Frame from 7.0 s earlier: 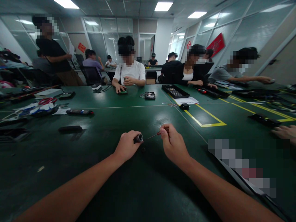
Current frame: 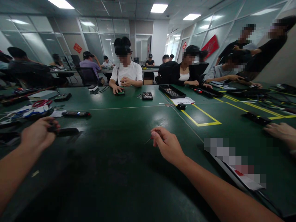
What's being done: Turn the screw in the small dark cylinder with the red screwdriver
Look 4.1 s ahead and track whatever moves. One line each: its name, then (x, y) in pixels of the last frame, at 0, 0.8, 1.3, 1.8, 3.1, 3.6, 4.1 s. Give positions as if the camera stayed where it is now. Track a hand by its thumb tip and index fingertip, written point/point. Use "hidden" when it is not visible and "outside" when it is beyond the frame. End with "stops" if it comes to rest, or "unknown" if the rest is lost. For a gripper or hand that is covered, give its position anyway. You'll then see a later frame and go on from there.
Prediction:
red screwdriver: (153, 138) (163, 133) (155, 135) stops
right hand: (153, 133)/(150, 134) (166, 128)/(163, 130) (156, 133)/(155, 132) (155, 133)/(154, 132) (157, 132)/(153, 134) stops

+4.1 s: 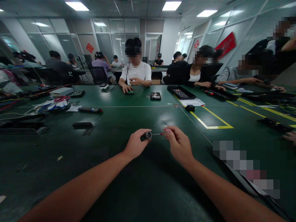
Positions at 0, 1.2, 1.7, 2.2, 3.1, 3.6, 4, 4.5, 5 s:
right hand: (167, 129)/(163, 131) (169, 126)/(164, 131) (169, 127)/(163, 131) (165, 129)/(162, 132) (163, 130)/(162, 131) (163, 130)/(162, 130) (165, 130)/(163, 130) (171, 123)/(170, 127) (167, 127)/(165, 128)

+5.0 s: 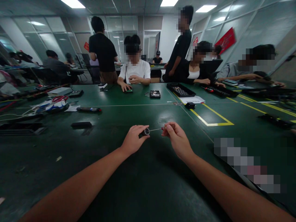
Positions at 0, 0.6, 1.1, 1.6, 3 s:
red screwdriver: (163, 128) (161, 130) (162, 131) (164, 129) (173, 124)
small dark cylinder: (145, 132) (145, 132) (145, 132) (147, 133) (167, 148)
left hand: (148, 136)/(149, 126) (148, 136)/(150, 126) (148, 136)/(150, 127) (149, 136)/(152, 126) (170, 150)/(167, 146)
right hand: (167, 125)/(165, 126) (165, 128)/(161, 130) (167, 127)/(161, 130) (169, 124)/(166, 126) (178, 118)/(176, 121)

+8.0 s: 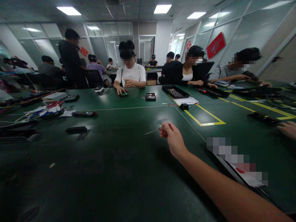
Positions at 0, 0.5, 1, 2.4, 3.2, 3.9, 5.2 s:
red screwdriver: (160, 128) (160, 129) (160, 129) (158, 130) (154, 136) (156, 135) (162, 129)
small dark cylinder: hidden hidden (43, 134) (142, 138) (140, 136) (140, 136) (142, 134)
right hand: (163, 122)/(162, 126) (163, 123)/(161, 126) (163, 123)/(161, 126) (161, 124)/(160, 127) (158, 133)/(153, 138) (159, 131)/(154, 128) (164, 123)/(163, 128)

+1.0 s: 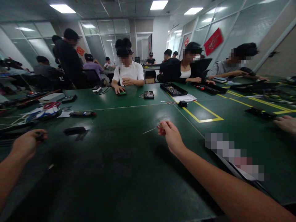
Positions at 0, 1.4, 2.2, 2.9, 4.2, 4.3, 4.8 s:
red screwdriver: (158, 127) (157, 128) (152, 134) (154, 134) (160, 127) stops
small dark cylinder: (41, 136) (141, 137) (139, 135) (139, 135) (141, 133) (140, 136) (138, 136)
left hand: (41, 130)/(48, 131) (145, 141)/(146, 135) (143, 139)/(144, 132) (143, 139)/(144, 133) (144, 138)/(145, 131) (143, 139)/(145, 133) (141, 138)/(142, 134)
right hand: (161, 121)/(159, 124) (159, 122)/(158, 125) (156, 131)/(152, 136) (157, 129)/(153, 126) (162, 121)/(162, 126) (163, 121)/(162, 124) (165, 120)/(163, 124)

